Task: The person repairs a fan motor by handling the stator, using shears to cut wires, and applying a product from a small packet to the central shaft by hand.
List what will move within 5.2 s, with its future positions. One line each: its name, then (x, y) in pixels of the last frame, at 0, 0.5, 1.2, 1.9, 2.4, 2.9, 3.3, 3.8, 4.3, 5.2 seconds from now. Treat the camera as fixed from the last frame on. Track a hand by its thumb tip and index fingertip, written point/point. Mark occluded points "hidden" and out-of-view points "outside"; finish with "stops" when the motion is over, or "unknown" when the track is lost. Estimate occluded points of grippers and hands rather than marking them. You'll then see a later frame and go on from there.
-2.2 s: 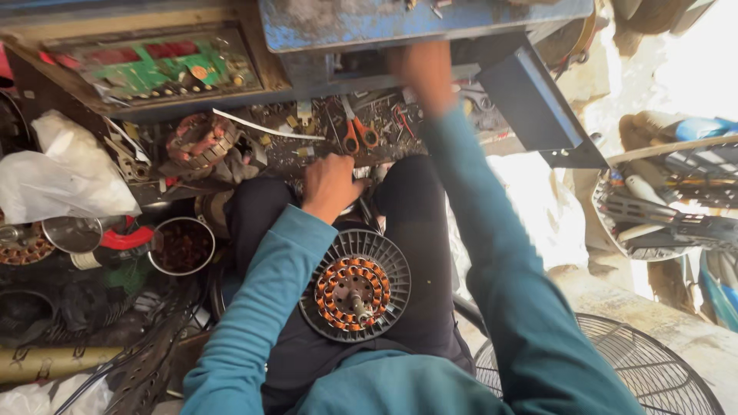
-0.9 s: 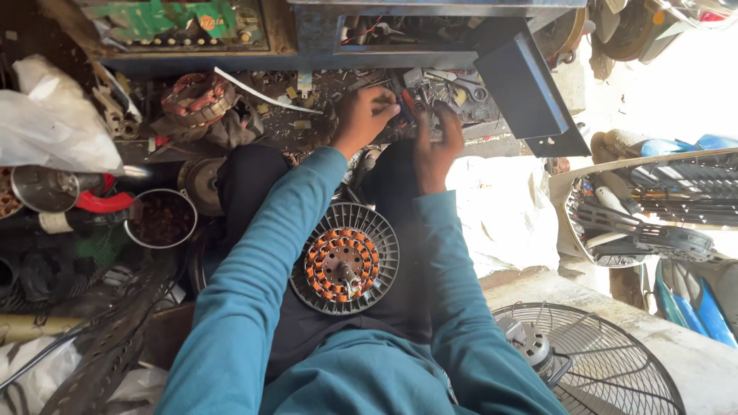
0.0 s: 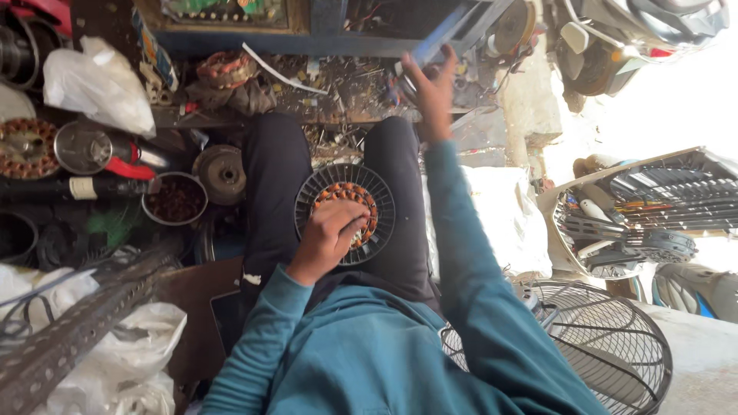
copper-wound fan stator: (345, 214) (345, 214) (330, 200) (343, 207) (313, 200) (329, 209) (325, 233) (320, 238) (319, 237) (304, 307)
left hand: (365, 220)/(365, 209) (317, 200)/(315, 200) (318, 255)/(317, 238) (316, 196)/(326, 192) (288, 206)/(307, 191) (299, 205)/(318, 192) (301, 222)/(330, 208) (293, 222)/(328, 207) (300, 217)/(330, 206) (282, 244)/(299, 260)

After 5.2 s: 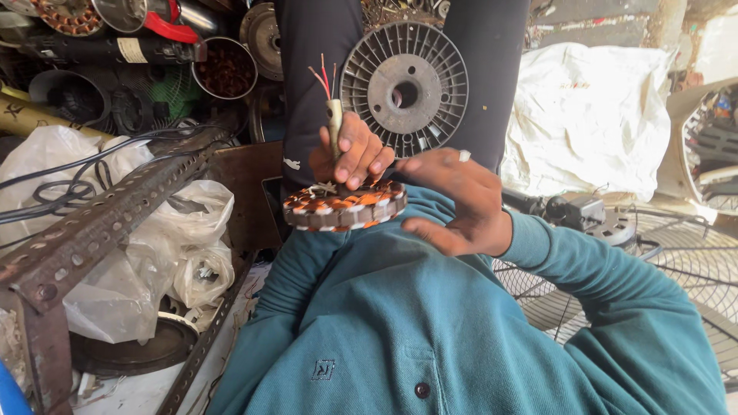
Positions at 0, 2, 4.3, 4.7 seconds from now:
copper-wound fan stator: (345, 206) (369, 149) (422, 132) (422, 132)
left hand: (322, 130)/(340, 150) (318, 106)/(338, 109) (228, 4)/(230, 9) unknown

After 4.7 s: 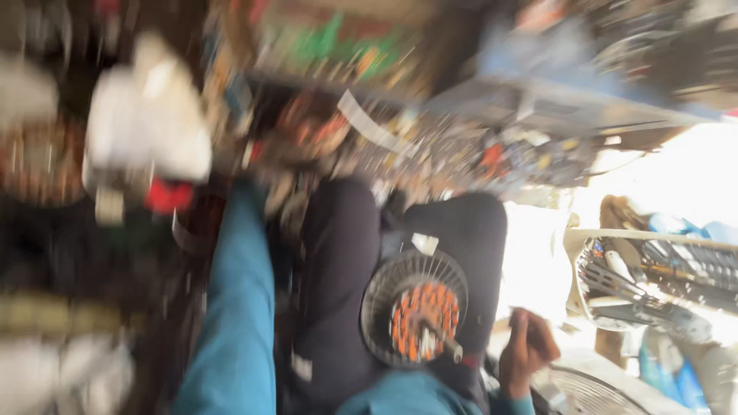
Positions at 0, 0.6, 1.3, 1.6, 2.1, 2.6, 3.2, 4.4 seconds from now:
copper-wound fan stator: (423, 320) (440, 339) outside outside outside outside outside hidden
white and blue varnish packet: hidden hidden (280, 402) outside outside outside outside outside
right hand: (522, 315)/(520, 312) (444, 366)/(453, 354) outside outside outside outside outside outside

